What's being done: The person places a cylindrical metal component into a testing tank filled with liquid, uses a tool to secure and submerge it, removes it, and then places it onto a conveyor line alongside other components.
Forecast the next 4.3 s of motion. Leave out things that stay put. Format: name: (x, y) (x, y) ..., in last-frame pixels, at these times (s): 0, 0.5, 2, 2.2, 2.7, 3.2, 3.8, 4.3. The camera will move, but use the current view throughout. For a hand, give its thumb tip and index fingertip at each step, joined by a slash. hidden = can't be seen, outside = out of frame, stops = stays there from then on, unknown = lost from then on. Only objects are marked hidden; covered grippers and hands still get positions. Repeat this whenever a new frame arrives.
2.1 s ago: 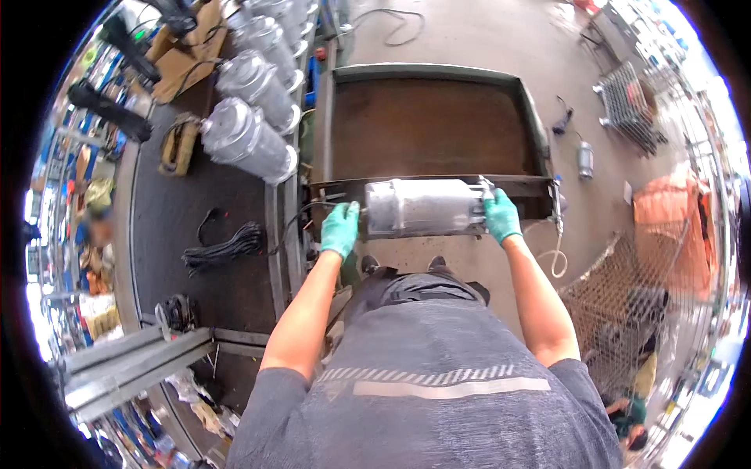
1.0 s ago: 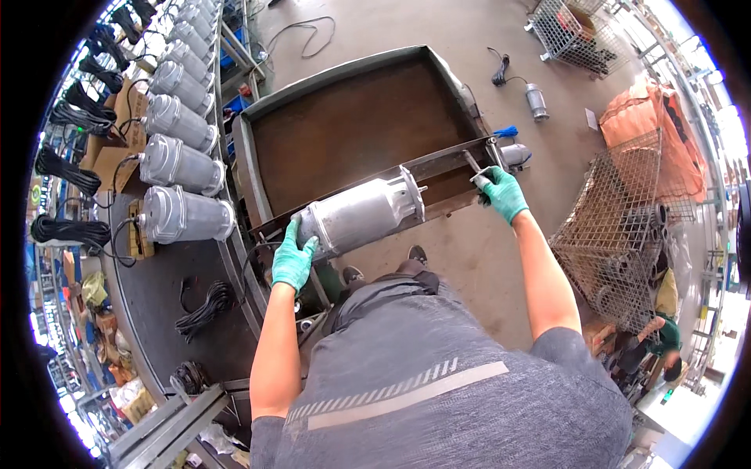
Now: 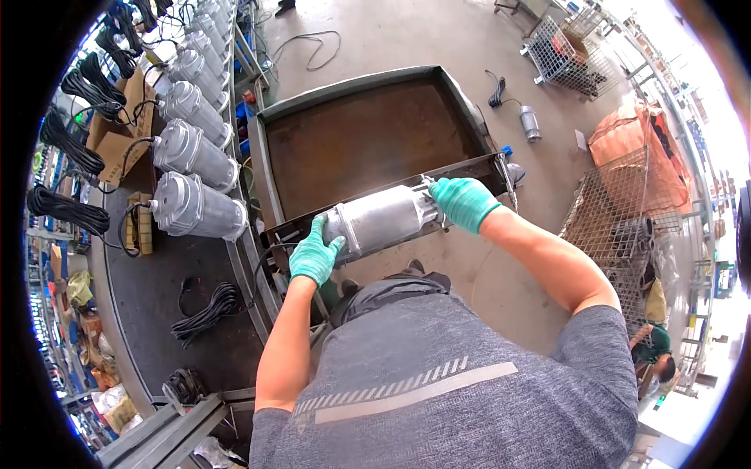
right hand: (444, 203)/(438, 195) (439, 195)/(446, 188) (434, 203)/(435, 194) (428, 204)/(433, 189) (420, 194)/(437, 197) (419, 192)/(428, 187) (430, 202)/(430, 198) (431, 212)/(411, 197)

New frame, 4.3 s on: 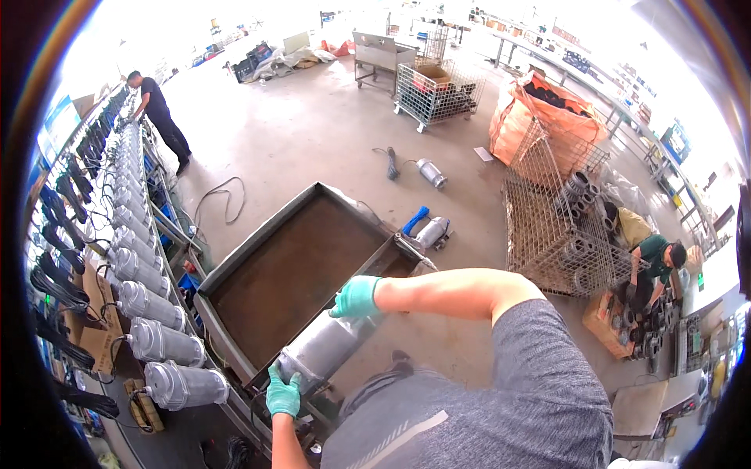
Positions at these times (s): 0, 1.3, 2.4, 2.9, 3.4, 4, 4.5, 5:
metal air inflator with hose: (414, 250) (414, 250) (358, 299) (357, 295) (354, 297) (391, 280) (405, 239) (410, 250)
right hand: (358, 319)/(338, 314) (408, 255)/(422, 241) (356, 303)/(356, 295) (357, 298)/(357, 294) (354, 299)/(353, 293) (392, 283)/(390, 278) (401, 240)/(403, 238) (365, 318)/(340, 295)

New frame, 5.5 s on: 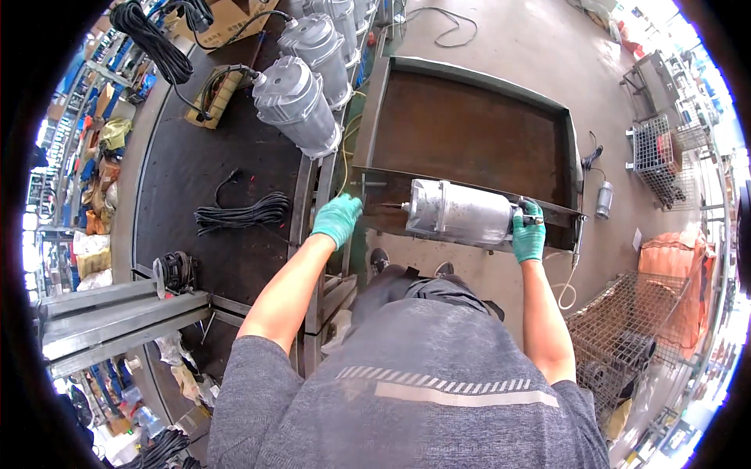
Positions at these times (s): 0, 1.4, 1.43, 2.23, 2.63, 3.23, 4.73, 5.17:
short metal tube fitting: (374, 184) (388, 182) (390, 183) (403, 198) (404, 200) (405, 200) (400, 201) (399, 199)
left hand: (358, 210)/(356, 207) (376, 181)/(375, 179) (379, 183)/(379, 182) (398, 196)/(405, 192) (398, 208)/(400, 191) (398, 203)/(403, 189) (394, 209)/(395, 188) (402, 199)/(382, 195)

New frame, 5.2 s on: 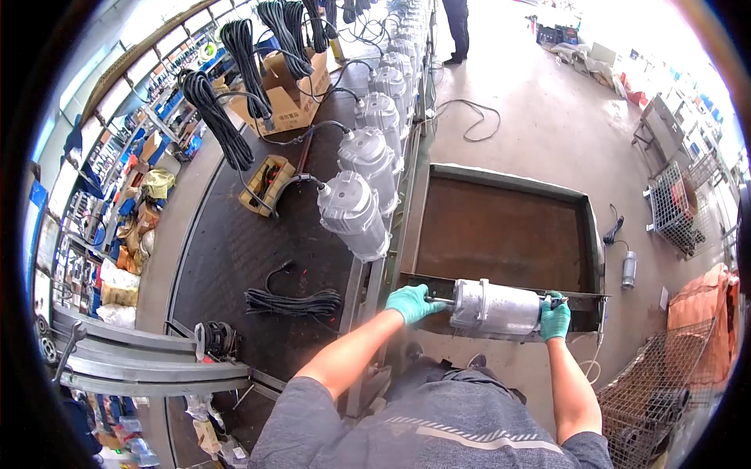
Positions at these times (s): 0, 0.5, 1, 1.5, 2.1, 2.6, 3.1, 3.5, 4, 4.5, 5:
metal air inflator with hose: (604, 315) (604, 315) (604, 315) (604, 315) (600, 312) (496, 344) (401, 334) (405, 327) (404, 328) (403, 327) (431, 318)
short metal tube fitting: (441, 301) (443, 307) (440, 301) (423, 301) (440, 304) stops
left hand: (444, 301)/(425, 297) (438, 313)/(435, 297) (432, 304)/(426, 295) (413, 312)/(403, 281) (428, 331)/(419, 309) (473, 302)/(480, 299) (393, 288)/(401, 299) (409, 288)/(412, 299) (413, 291)/(414, 301) (412, 291)/(414, 301) (409, 275)/(418, 276)
right hand: (548, 299)/(549, 296) (547, 302)/(549, 299) (547, 300)/(550, 294) (544, 312)/(554, 294) (590, 319)/(587, 320) (490, 356)/(494, 340) (542, 320)/(557, 296) (543, 306)/(550, 293) (544, 307)/(548, 295) (542, 307)/(541, 301) (546, 321)/(560, 302)

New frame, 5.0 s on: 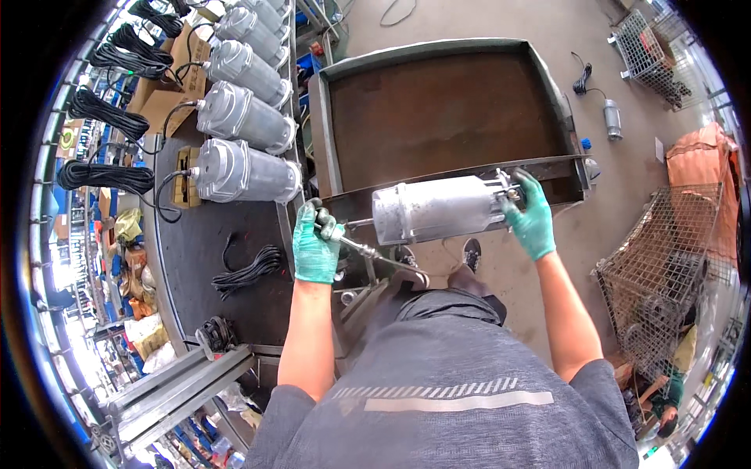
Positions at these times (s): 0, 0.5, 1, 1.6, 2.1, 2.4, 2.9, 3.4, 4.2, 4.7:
silver cylindrical pump motor: (441, 208) (443, 208) (443, 208) (439, 210) (442, 168) (442, 123) (444, 133) (430, 137) stops
metal air inflator with hose: (349, 243) (544, 220) (586, 188) (579, 179) (579, 179) (579, 179) (579, 179) hidden hidden hidden
short metal tube fitting: (359, 223) (359, 223) (359, 223) (355, 219) (351, 176) (370, 141) (375, 145) (378, 148) (378, 139) (378, 141)
bundled black power cable: (248, 272) (248, 272) (248, 272) (248, 270) (240, 267) (276, 233) (289, 231) stops
left hand: (310, 204)/(320, 201) (475, 202)/(478, 190) (298, 251)/(297, 241) (321, 263)/(314, 265) (300, 213)/(297, 217) (369, 163)/(368, 159) (359, 161)/(355, 171) (357, 166)/(352, 179) (356, 172)/(351, 182) (356, 168)/(352, 169)
right hand: (504, 203)/(516, 175) (549, 249)/(554, 239) (582, 204)/(589, 200) (511, 205)/(502, 190) (532, 143)/(515, 147) (494, 100)/(486, 105) (478, 116)/(468, 117) (487, 127)/(481, 121) stops

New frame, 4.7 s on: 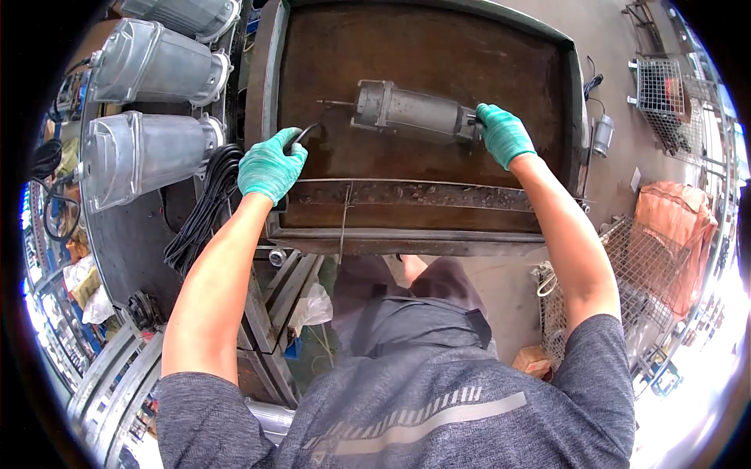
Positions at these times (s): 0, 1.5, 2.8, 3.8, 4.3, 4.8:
left hand: (298, 141)/(293, 139) (296, 138)/(286, 152) (289, 139)/(278, 153) stops
right hand: (487, 122)/(480, 116) (506, 133)/(507, 124) (557, 142)/(557, 152) unknown

